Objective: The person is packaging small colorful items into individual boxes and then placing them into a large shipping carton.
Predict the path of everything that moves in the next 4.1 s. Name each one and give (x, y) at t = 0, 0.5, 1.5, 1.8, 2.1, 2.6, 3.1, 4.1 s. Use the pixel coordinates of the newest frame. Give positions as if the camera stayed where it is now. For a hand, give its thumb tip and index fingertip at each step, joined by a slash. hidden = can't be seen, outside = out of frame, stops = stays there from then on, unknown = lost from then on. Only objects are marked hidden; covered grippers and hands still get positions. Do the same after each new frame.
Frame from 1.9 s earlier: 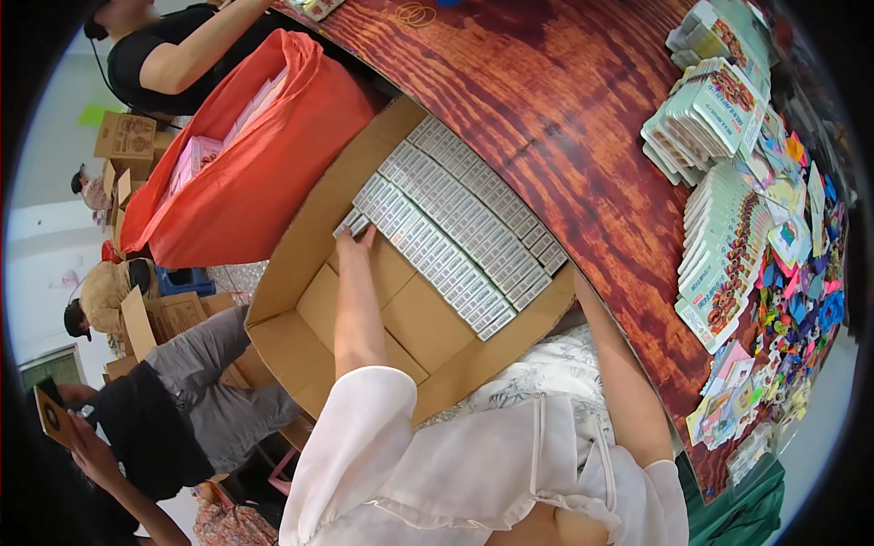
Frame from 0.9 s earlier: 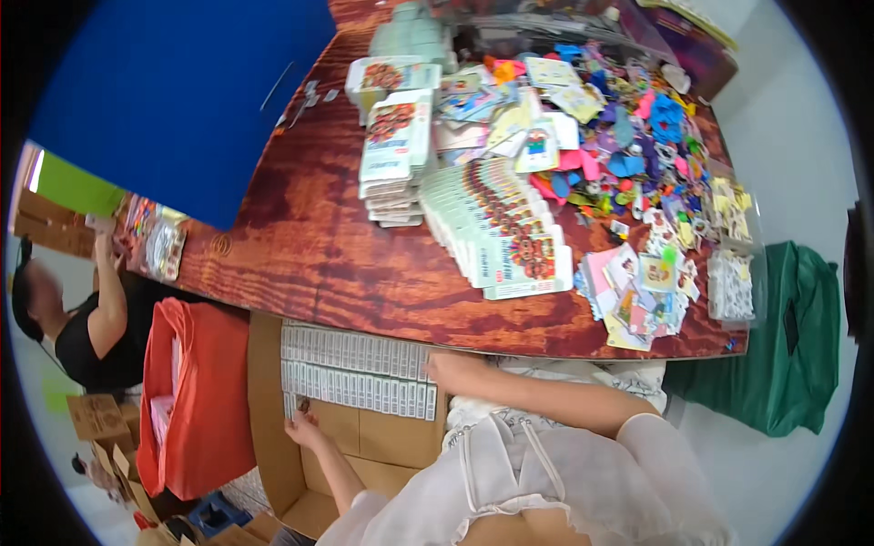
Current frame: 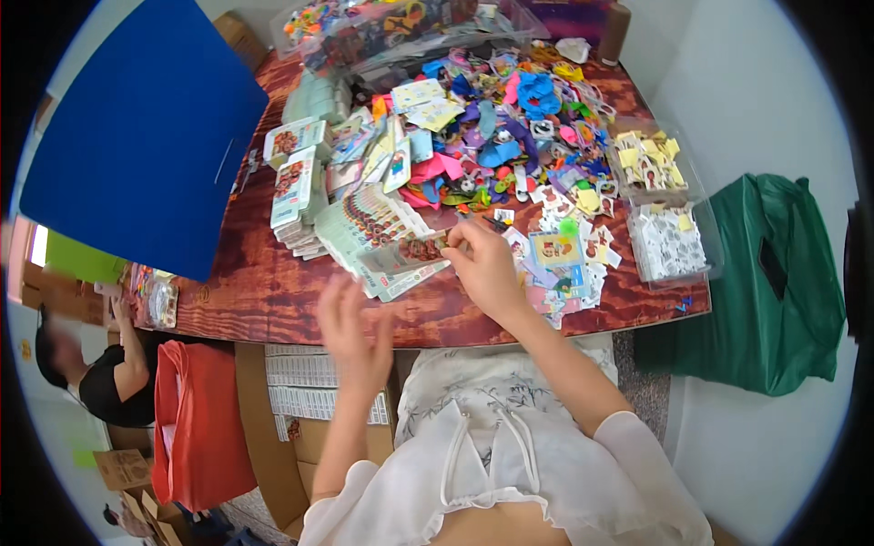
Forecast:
small mint-green printed box: (407, 254) (462, 331) (498, 325) (504, 335) (494, 336) (461, 288) (485, 295) (475, 290)
left hand: (389, 310)/(365, 279) (475, 345)/(487, 315) (481, 337)/(474, 292) (484, 344)/(479, 291) (480, 345)/(473, 287) (476, 331)/(445, 258) (492, 333)/(469, 275) (478, 324)/(456, 272)
right hand: (447, 254)/(452, 248) (488, 303)/(479, 290) (514, 299)/(513, 290) (512, 307)/(512, 301) (510, 316)/(507, 307) (504, 275)/(500, 267) (555, 250)/(539, 227) (497, 282)/(495, 269)

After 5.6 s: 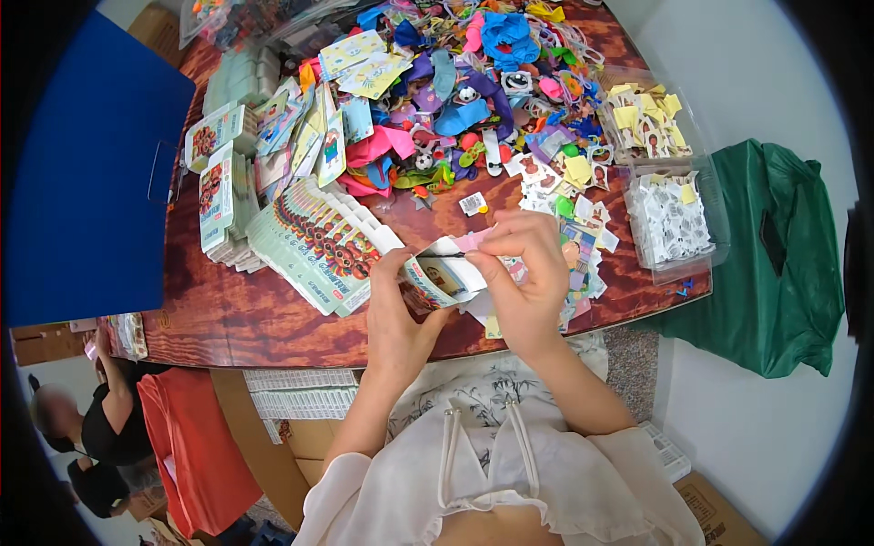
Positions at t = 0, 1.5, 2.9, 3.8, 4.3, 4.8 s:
white cartoon cutout sticker: hidden hidden (539, 208) (562, 199) (471, 202) (514, 193)
small square white sticker: (472, 203) (472, 203) (472, 203) (472, 203) (488, 205) (503, 206)
right hand: (479, 252)/(493, 247) (480, 229)/(487, 228) (546, 222)/(547, 210) (557, 201)/(558, 198) (478, 203)/(475, 192) (505, 199)/(510, 191)

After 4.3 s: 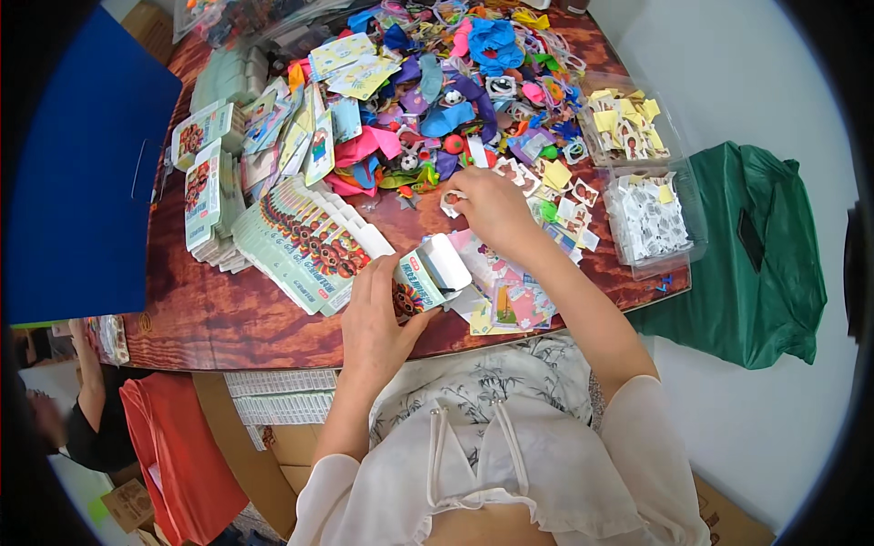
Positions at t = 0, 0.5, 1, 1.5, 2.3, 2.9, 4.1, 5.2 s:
small mint-green printed box: (426, 278) (425, 281) (424, 275) (455, 284) (475, 299) (473, 316) (318, 313) (230, 310)
small mint-green printed box: (344, 268) (344, 268) (344, 268) (344, 268) (344, 268) (344, 268) (350, 265) (401, 352)
white cartoon cutout sticker: (452, 203) (495, 193) hidden hidden hidden hidden hidden hidden
small square white sticker: (472, 203) (490, 202) hidden hidden hidden hidden hidden hidden
left hand: (429, 312)/(394, 257) (430, 312)/(395, 261) (438, 299)/(396, 256) (454, 311)/(418, 246) (457, 327)/(435, 263) (463, 326)/(433, 265) (326, 328)/(278, 293) (427, 385)/(435, 321)
right hand: (459, 204)/(456, 193) (486, 199)/(491, 191) (450, 266)/(443, 240) (490, 264)/(485, 231) (513, 278)/(521, 251) (491, 295)/(486, 285) (397, 287)/(396, 265) (438, 335)/(427, 316)

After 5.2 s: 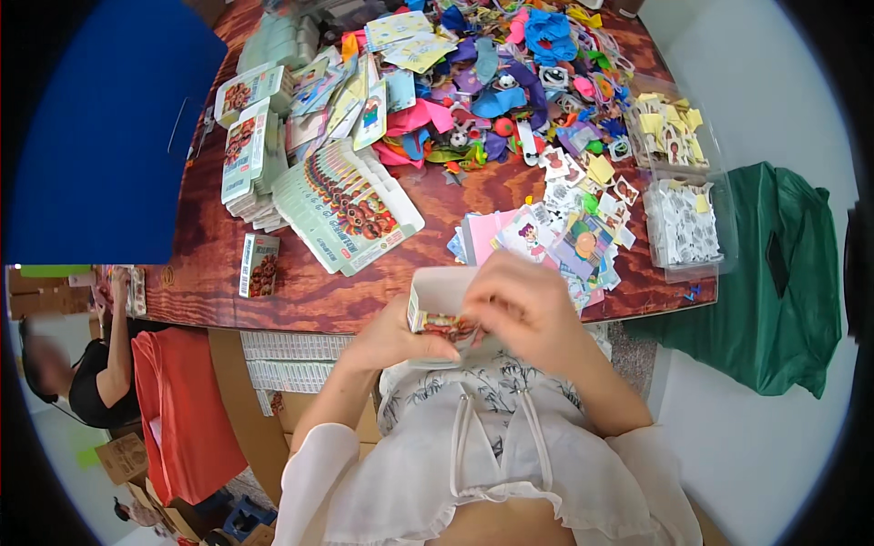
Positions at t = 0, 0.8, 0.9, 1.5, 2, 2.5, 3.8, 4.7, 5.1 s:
small mint-green printed box: (444, 314) (490, 299) (495, 301) (490, 310) (486, 319) (481, 318) (449, 266) (467, 262) (456, 254)
pink and white cartoon card: (527, 235) (527, 235) (527, 235) (527, 235) (527, 235) (527, 235) (518, 189) hidden hidden
left hand: (455, 360)/(470, 298) (458, 312)/(459, 259) (460, 316)/(463, 262) (463, 320)/(461, 264) (465, 325)/(466, 268) (452, 314)/(459, 259) (449, 304)/(422, 243) (460, 297)/(438, 240) (455, 290)/(428, 235)
right hand: (475, 309)/(467, 288) (517, 279)/(513, 272) (520, 274)/(519, 262) (504, 288)/(505, 278) (510, 303)/(501, 286) (514, 278)/(508, 265) (549, 182)/(550, 186) (525, 159)/(532, 152) (551, 169)/(549, 158)

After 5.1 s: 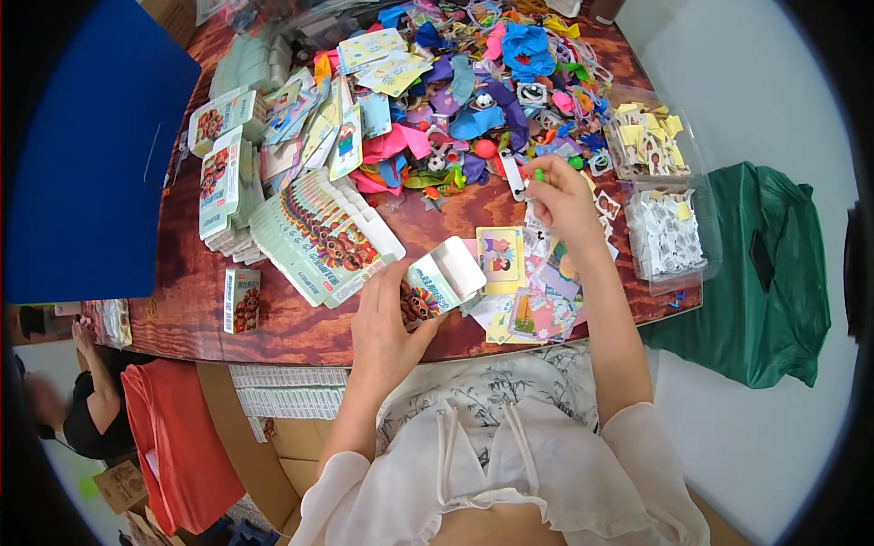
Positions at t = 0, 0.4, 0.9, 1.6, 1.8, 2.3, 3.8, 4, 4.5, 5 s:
small mint-green printed box: (437, 284) (436, 281) (427, 283) (420, 284) (422, 284) (427, 286) (463, 314) (439, 320) (424, 302) (437, 299)
small bright green toy: (538, 175) (512, 173) (525, 171) (516, 184) (524, 188) hidden (417, 235) (413, 231) (434, 285) hidden
dark purple balloon: (474, 168) (474, 168) (496, 177) (494, 178) (507, 184) (543, 200) (468, 298) (434, 315) hidden hidden
left hand: (438, 316)/(407, 264) (438, 315)/(405, 263) (432, 315)/(397, 266) (427, 314)/(392, 265) (428, 318)/(392, 266) (430, 322)/(397, 265) (454, 341)/(434, 288) (441, 352)/(411, 293) (434, 330)/(399, 276) (437, 331)/(413, 275)
right hand: (528, 187)/(526, 175) (490, 174)/(493, 171) (502, 175)/(504, 173) (507, 192)/(487, 160) (519, 191)/(498, 162) (538, 195)/(527, 187) (455, 232)/(455, 223) (419, 231)/(419, 214) (438, 289)/(435, 262) (468, 312)/(462, 304)

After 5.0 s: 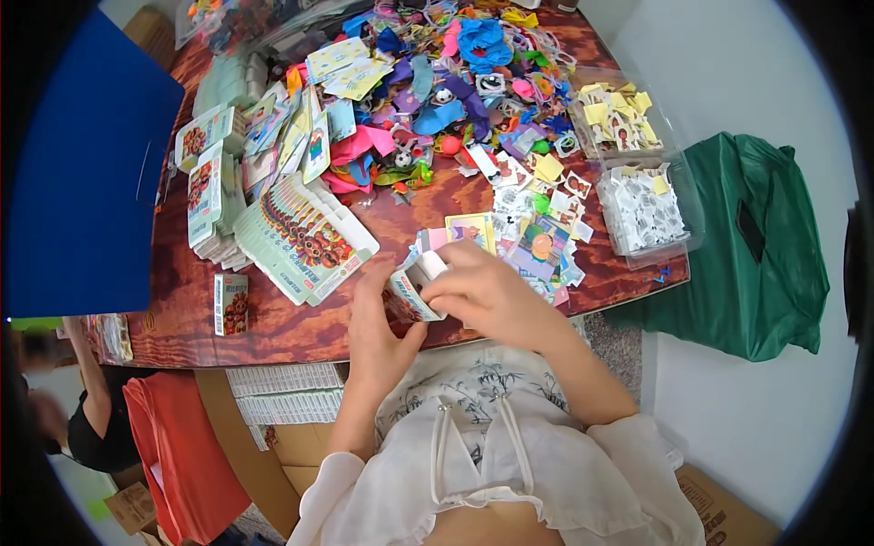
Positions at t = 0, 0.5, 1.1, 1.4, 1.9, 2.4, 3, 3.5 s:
small mint-green printed box: (415, 291) (424, 284) (469, 306) (461, 307) (431, 295) (430, 300) stops
left hand: (418, 322)/(389, 268) (422, 312)/(397, 259) (470, 347)/(460, 287) (460, 349)/(449, 290) (433, 338)/(410, 272) (435, 344)/(409, 272) (428, 344)/(403, 275) (427, 344)/(401, 276)
right hand: (443, 300)/(437, 293) (523, 182)/(537, 178) (511, 212)/(512, 195) (519, 201)/(519, 192) (539, 192)/(538, 187) (538, 191)/(541, 181) (510, 197)/(512, 196) (463, 206)/(465, 202)

